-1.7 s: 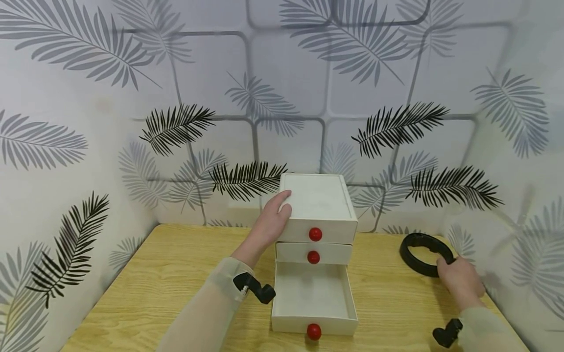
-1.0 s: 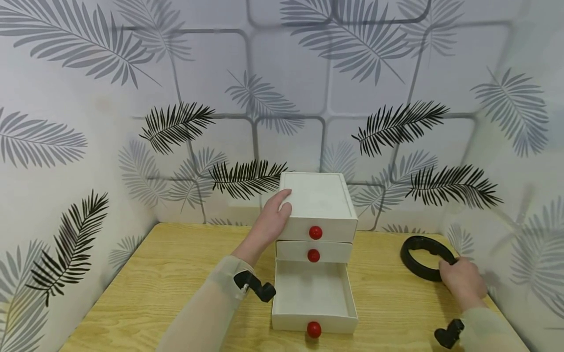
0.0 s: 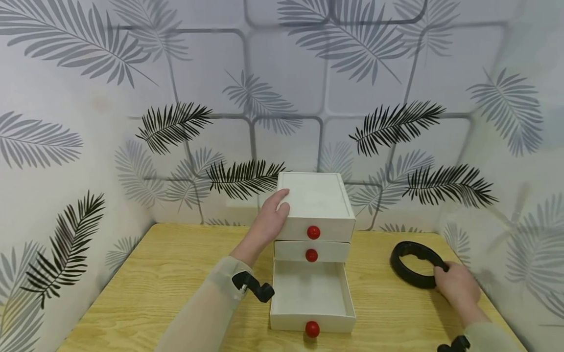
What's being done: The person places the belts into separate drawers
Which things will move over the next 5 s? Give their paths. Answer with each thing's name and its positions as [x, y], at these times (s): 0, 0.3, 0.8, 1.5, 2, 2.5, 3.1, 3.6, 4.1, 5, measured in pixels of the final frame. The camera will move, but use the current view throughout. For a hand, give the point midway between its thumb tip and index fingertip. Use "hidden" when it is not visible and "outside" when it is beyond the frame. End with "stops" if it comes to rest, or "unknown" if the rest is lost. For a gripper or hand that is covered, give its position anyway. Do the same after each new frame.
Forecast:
coiled black belt: [419, 265] [415, 268] [408, 271] [394, 272] [390, 281] [383, 289] [368, 293] [352, 297] [334, 299] [318, 295]
right hand: [430, 260] [428, 260] [419, 260] [408, 257] [401, 261] [393, 266] [378, 269] [362, 271] [346, 274] [334, 272]

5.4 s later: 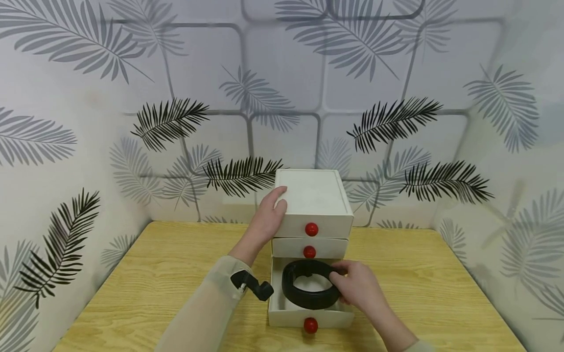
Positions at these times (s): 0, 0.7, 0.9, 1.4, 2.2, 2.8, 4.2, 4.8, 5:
right hand: [328, 266] [327, 264] [327, 264] [326, 263] [326, 263] [327, 263] [318, 306] [315, 322] [314, 326]

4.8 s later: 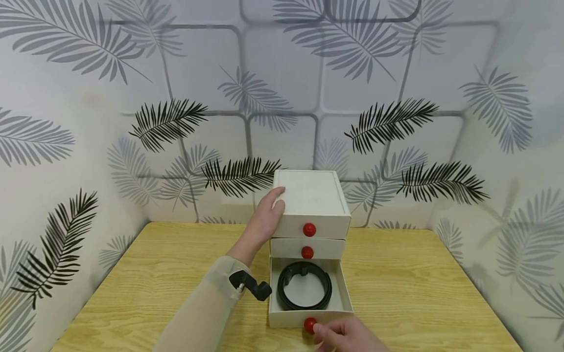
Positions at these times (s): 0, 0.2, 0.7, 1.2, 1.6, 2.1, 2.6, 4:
white drawer with red knob: [309, 294] [309, 294] [309, 294] [309, 294] [308, 290] [306, 285] [305, 279] [305, 268]
right hand: [312, 322] [312, 325] [309, 327] [306, 324] [303, 319] [301, 307] [300, 297] [300, 274]

